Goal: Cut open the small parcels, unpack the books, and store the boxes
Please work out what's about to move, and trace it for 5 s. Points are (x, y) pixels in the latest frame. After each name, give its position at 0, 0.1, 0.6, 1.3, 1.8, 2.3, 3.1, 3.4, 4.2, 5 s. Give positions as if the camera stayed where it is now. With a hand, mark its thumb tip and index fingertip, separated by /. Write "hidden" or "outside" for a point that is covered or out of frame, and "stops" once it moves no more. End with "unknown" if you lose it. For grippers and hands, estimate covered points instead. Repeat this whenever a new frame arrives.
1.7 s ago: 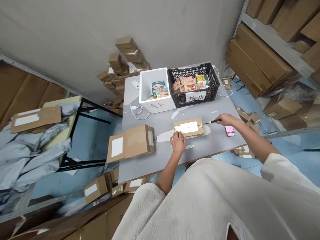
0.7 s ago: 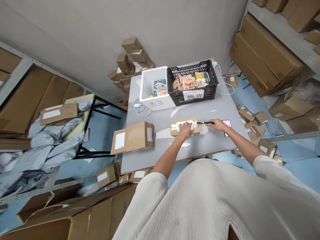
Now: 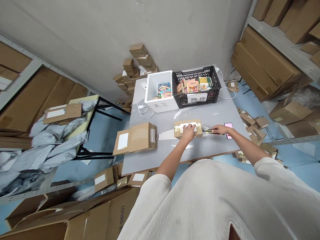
small cardboard box with white label: (188, 129) (188, 128) (188, 128) (188, 128) (188, 129) (188, 128) (189, 129) (191, 125) (194, 124) (190, 130)
black and yellow utility knife: (210, 131) (209, 129) (210, 128) (208, 129) (208, 128) (211, 122) (191, 122) (199, 119) (207, 120) (209, 125)
left hand: (195, 135)/(195, 127) (195, 135)/(195, 127) (192, 127)/(194, 121) (192, 129)/(194, 120) (192, 130)/(195, 120) (192, 128)/(194, 121) (186, 136)/(186, 133) (189, 132)/(189, 128) (199, 135)/(199, 122) (194, 137)/(197, 128)
right hand: (210, 132)/(212, 134) (210, 131)/(212, 133) (211, 130)/(208, 128) (211, 133)/(208, 128) (209, 130)/(207, 126) (214, 125)/(212, 121) (193, 125)/(193, 123) (200, 123)/(201, 121) (207, 123)/(207, 123) (210, 128)/(210, 128)

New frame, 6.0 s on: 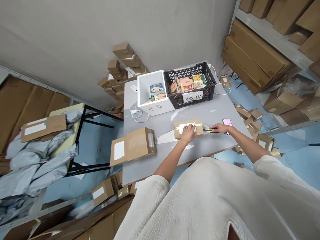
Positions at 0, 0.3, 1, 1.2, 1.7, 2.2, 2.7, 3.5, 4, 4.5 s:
small cardboard box with white label: (189, 129) (188, 129) (189, 129) (189, 129) (189, 128) (191, 129) (196, 129) stops
black and yellow utility knife: (211, 130) (211, 124) (208, 127) (208, 127) (210, 122) (205, 120) (212, 124) (207, 117) (193, 130) (191, 130)
left hand: (194, 136)/(196, 127) (193, 127)/(194, 120) (193, 127)/(195, 119) (192, 127)/(195, 120) (192, 129)/(190, 123) (184, 135)/(178, 128) (188, 135)/(180, 127) (185, 135)/(182, 129) stops
right hand: (211, 132)/(213, 132) (213, 126)/(212, 127) (211, 130)/(208, 125) (211, 129)/(208, 125) (210, 126)/(209, 122) (204, 123)/(204, 121) (211, 124)/(211, 124) (208, 120)/(206, 118) (194, 131)/(194, 132) (192, 131)/(192, 131)

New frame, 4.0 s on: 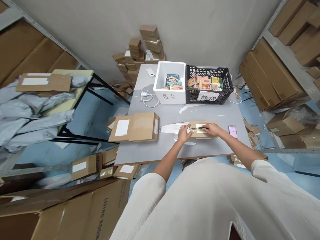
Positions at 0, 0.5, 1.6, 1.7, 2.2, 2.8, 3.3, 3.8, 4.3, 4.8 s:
black and yellow utility knife: (202, 128) (199, 127) (229, 127) (226, 127) (223, 128) (221, 130) (220, 131) (221, 132) (221, 128) (221, 133)
left hand: (192, 131)/(191, 125) (192, 131)/(191, 125) (193, 133)/(198, 128) (199, 134)/(202, 129) (205, 138)/(207, 129) (204, 139)/(206, 131) (204, 139)/(207, 131) (204, 138)/(207, 131) (204, 129)/(206, 123) (204, 127)/(206, 121)
right hand: (202, 129)/(201, 130) (201, 128)/(200, 129) (230, 129)/(232, 132) (229, 128)/(230, 131) (226, 131)/(224, 131) (223, 133)/(225, 136) (222, 133)/(224, 136) (222, 134)/(223, 136) (224, 130)/(222, 132) (223, 136)/(220, 132)

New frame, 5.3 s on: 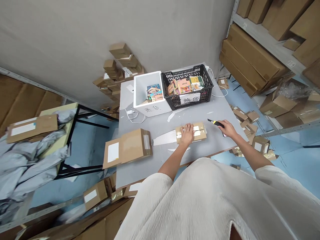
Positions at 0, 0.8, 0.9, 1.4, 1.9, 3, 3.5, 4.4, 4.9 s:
small cardboard box with white label: (191, 133) (188, 133) (189, 131) (187, 129) (186, 130) (184, 132) stops
black and yellow utility knife: (216, 123) (194, 127) (194, 129) (196, 130) (199, 131) (198, 129) (202, 132) (201, 131) (203, 133)
left hand: (193, 131)/(193, 125) (181, 137)/(179, 132) (180, 136)/(179, 130) (192, 130)/(186, 124) (188, 139)/(192, 127) (190, 139)/(191, 130) (190, 139)/(191, 131) (187, 129)/(187, 123) (188, 131)/(191, 123)
right hand: (218, 127)/(215, 122) (198, 127)/(198, 125) (198, 129)/(198, 127) (199, 130)/(201, 129) (201, 127)/(202, 128) (203, 126)/(203, 128) (207, 132)/(205, 132) (206, 130)/(205, 131) (207, 135)/(204, 131)

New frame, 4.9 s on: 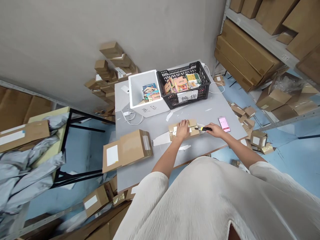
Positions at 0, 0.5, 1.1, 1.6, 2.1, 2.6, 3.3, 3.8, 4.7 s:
black and yellow utility knife: (205, 129) (209, 121) (204, 126) (212, 128) (209, 135) stops
left hand: (188, 129)/(190, 120) (189, 130)/(189, 121) (183, 142)/(179, 131) (178, 131)/(176, 125) (178, 135)/(174, 130) (180, 137)/(168, 128) (178, 141)/(180, 138) (180, 146)/(183, 136) (180, 145)/(173, 128)
right hand: (207, 131)/(204, 128) (209, 124)/(208, 120) (206, 128)/(205, 126) (211, 130)/(213, 129) (205, 125)/(205, 124) (196, 123)/(196, 118) (192, 124)/(190, 118) (191, 129)/(188, 118) (200, 123)/(197, 116)

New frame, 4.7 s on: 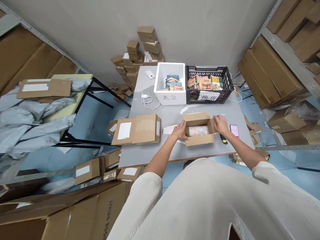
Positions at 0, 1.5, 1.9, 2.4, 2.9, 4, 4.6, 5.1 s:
small cardboard box with white label: (198, 129) (199, 130) (198, 130) (195, 129) (195, 128) (192, 116) (178, 118) (176, 119)
small book in translucent white wrapping: (198, 131) (196, 133) (203, 113) (218, 123) (216, 126) hidden (215, 127) (212, 125)
left hand: (190, 140)/(187, 122) (189, 141)/(186, 122) (188, 140)/(186, 122) (187, 140)/(186, 122) (187, 140)/(186, 123) (183, 127)/(187, 125) (168, 128)/(172, 126) (191, 127)/(195, 123)
right hand: (214, 124)/(212, 117) (197, 132)/(196, 133) (211, 110)/(212, 109) (221, 126)/(223, 126) (220, 128)/(221, 126) (206, 126)/(205, 120) (189, 125)/(187, 120) (208, 126)/(206, 123)

